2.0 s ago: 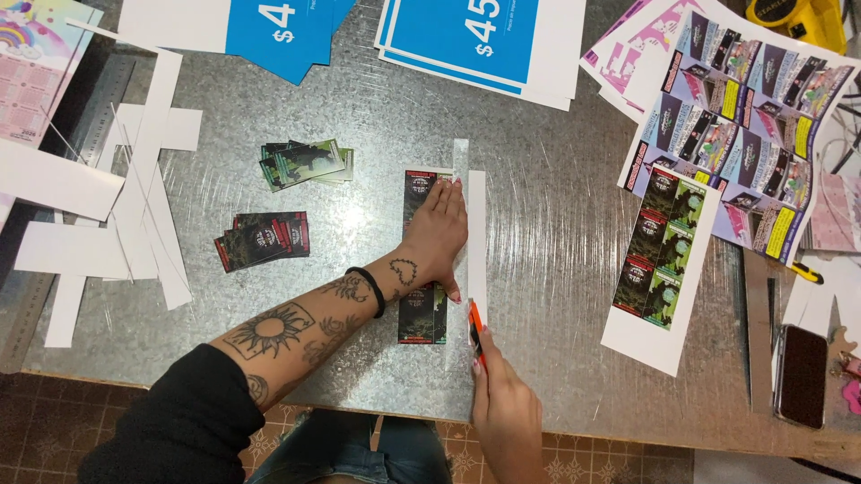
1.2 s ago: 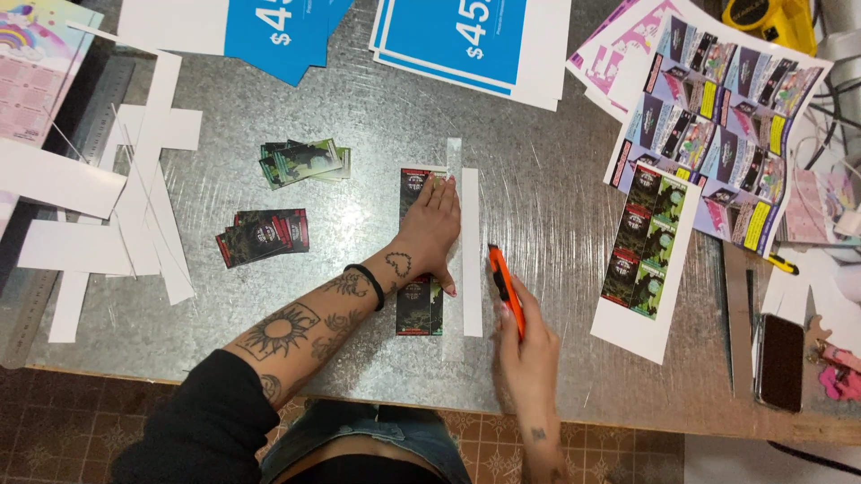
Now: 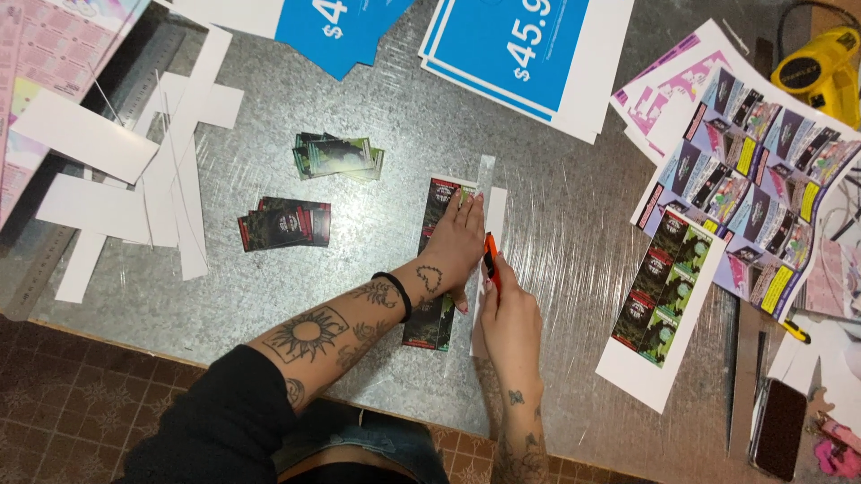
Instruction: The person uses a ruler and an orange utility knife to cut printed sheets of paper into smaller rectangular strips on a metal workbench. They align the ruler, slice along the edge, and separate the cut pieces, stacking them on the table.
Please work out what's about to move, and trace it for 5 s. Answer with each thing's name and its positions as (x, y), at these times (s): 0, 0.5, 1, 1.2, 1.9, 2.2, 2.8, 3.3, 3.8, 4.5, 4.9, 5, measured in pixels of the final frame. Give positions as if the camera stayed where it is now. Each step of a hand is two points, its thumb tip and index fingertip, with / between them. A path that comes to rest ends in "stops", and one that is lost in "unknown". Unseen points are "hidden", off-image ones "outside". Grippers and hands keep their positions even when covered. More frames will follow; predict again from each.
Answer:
orange utility knife: (491, 258) (481, 350) (497, 408) (523, 312) (499, 217) (492, 249) (476, 385) (500, 328) (510, 328) (513, 353) (541, 355) (537, 354)
metal ruler: (472, 266) (471, 269) (472, 267) (471, 274) (473, 268) (470, 272) (470, 269) (434, 333) (428, 327) stops
red and green printed card sheet: (439, 263) (439, 263) (439, 263) (439, 263) (439, 263) (439, 263) (439, 263) (439, 263) (439, 263) (450, 264) (456, 279) (456, 279)
white L-shaped paper strip: (494, 242) (494, 242) (494, 242) (494, 242) (494, 242) (494, 242) (494, 242) (494, 242) (494, 242) (494, 269) (444, 196) (443, 196)
left hand: (455, 311)/(482, 217) (459, 319)/(484, 214) (459, 319)/(485, 214) (462, 324)/(484, 219) (463, 310)/(485, 214) (461, 313)/(481, 217) (458, 315)/(482, 213) (439, 362)/(441, 257) (448, 355)/(438, 263) (476, 346)/(499, 285) (416, 199)/(437, 172) (416, 197)/(437, 174)
right hand: (489, 290)/(494, 259) (476, 388)/(487, 347) (504, 437)/(506, 396) (522, 341)/(532, 302) (494, 241)/(501, 213) (491, 280)/(493, 250) (479, 429)/(483, 384) (499, 365)/(511, 324) (509, 366)/(524, 329) (524, 368)/(521, 336) (525, 375)/(541, 358) (520, 374)/(534, 372)

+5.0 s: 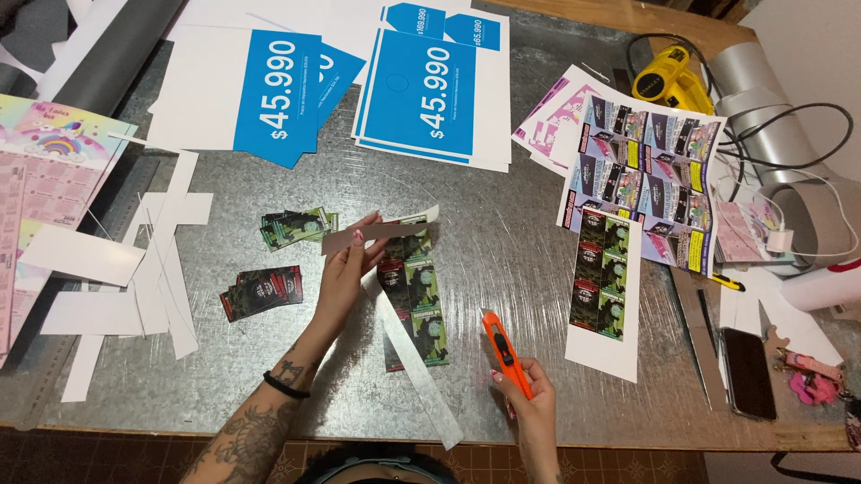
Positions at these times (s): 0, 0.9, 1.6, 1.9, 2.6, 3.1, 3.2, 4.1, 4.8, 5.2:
orange utility knife: (506, 352) (431, 241) (427, 235) (426, 242) (438, 245) (470, 253) (489, 256) (639, 388) (587, 374) (552, 410)
white L-shaped paper strip: (383, 230) (428, 226) (428, 226) (428, 226) (428, 226) (428, 226) (451, 273) (507, 334) (509, 341) (512, 347)
left hand: (361, 235)/(376, 217) (436, 270)/(411, 225) (428, 267)/(411, 224) (430, 270)/(411, 224) (442, 278)/(411, 224) (449, 308)/(442, 285) (493, 376)/(470, 304) (506, 465)/(532, 373) (528, 448)/(514, 359) (508, 458)/(505, 361)
right hand: (495, 374)/(508, 369) (436, 267)/(437, 238) (431, 265)/(430, 236) (433, 274)/(430, 247) (445, 275)/(445, 246) (468, 272)/(468, 246) (490, 273)/(491, 249) (605, 390)/(617, 394) (578, 389)/(576, 395) (550, 427)/(553, 402)

